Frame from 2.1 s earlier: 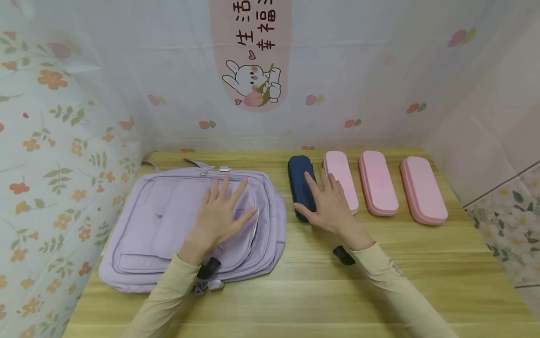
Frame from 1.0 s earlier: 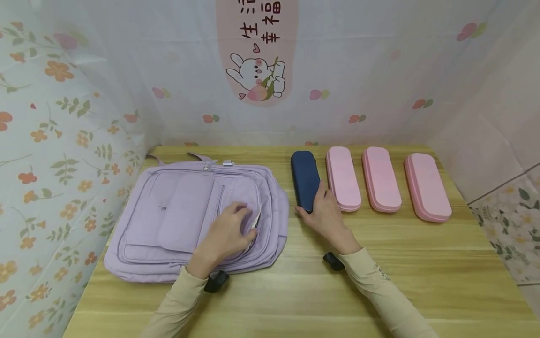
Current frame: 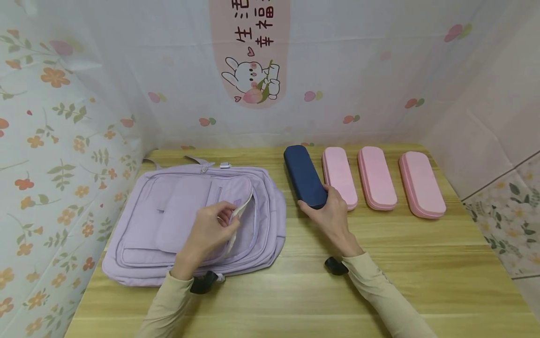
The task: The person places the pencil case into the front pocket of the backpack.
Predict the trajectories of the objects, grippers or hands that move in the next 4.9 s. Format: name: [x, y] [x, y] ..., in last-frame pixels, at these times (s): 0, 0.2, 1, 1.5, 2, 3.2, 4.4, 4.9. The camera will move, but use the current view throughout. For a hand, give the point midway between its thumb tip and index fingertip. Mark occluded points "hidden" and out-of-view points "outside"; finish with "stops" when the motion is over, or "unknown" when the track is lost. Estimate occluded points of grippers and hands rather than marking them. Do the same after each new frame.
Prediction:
navy blue pencil case: [305, 177] [303, 176] [272, 183] [257, 205] [243, 217] [222, 226] stops
left hand: [238, 216] [233, 213] [200, 204] [188, 201] [186, 199] [187, 199] stops
right hand: [315, 194] [313, 194] [290, 200] [282, 212] [272, 217] [239, 227] [241, 217] [275, 190]

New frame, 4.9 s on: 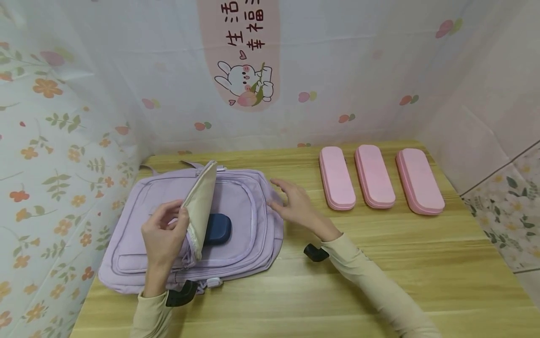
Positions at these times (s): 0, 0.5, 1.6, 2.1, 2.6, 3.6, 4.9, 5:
pink pencil case: [337, 178] [337, 178] [336, 176] [336, 173] [314, 169] [255, 199] [227, 196] [225, 196]
left hand: [186, 206] [188, 207] [180, 209] [179, 209] [177, 210] [174, 211] stops
right hand: [271, 192] [311, 173] [344, 192] [345, 191] [326, 188] [282, 208] [246, 194] [243, 195]

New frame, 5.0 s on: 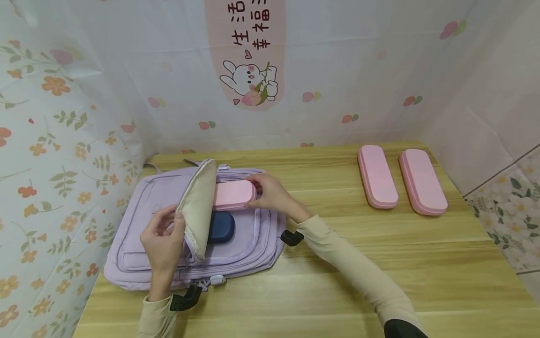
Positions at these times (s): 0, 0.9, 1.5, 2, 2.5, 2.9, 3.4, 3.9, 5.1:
pink pencil case: [377, 177] [377, 177] [377, 177] [377, 177] [377, 177] [377, 174] [379, 174] [374, 170] [288, 193]
right hand: [247, 193] [239, 193] [282, 176] [326, 176] [366, 180] [382, 186] [387, 195] [384, 191] [316, 211]

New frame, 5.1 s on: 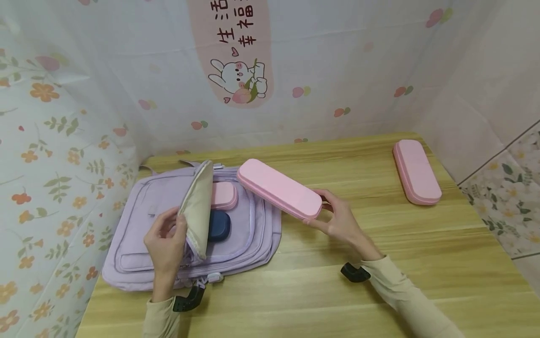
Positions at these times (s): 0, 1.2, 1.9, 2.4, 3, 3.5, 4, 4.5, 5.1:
pink pencil case: [279, 190] [240, 209] [223, 217] stops
left hand: [182, 213] [186, 198] [193, 200] [196, 202] [195, 204] [195, 209] [196, 213] stops
right hand: [308, 206] [276, 206] [247, 217] [239, 216] [242, 212] [272, 192] [313, 172] [364, 165] [414, 168]

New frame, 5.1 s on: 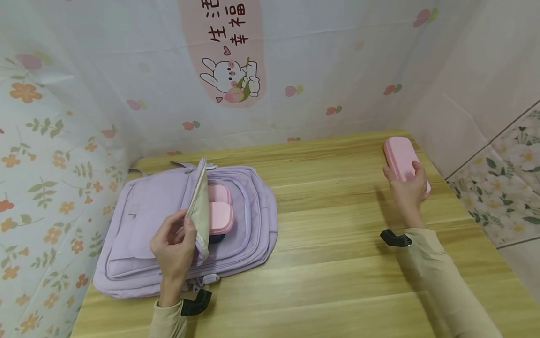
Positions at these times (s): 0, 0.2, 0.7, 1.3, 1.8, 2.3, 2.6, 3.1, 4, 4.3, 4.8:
pink pencil case: [406, 166] [406, 166] [406, 166] [407, 167] [397, 163] [378, 157] [367, 155] [337, 159] [276, 181] [258, 185] [251, 184]
right hand: [405, 164] [414, 171] [419, 183] [423, 187] [414, 186] [395, 178] [386, 177] [364, 178] [309, 186] [294, 186] [286, 181]

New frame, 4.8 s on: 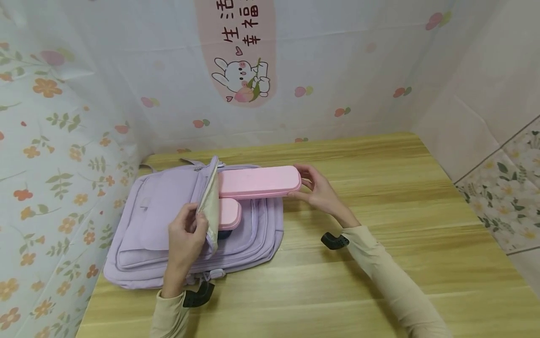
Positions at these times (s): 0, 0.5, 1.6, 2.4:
pink pencil case: [259, 182] [251, 179] [235, 187] [234, 190]
left hand: [205, 211] [201, 210] [206, 208] [217, 207]
right hand: [293, 180] [283, 177] [254, 187] [245, 190]

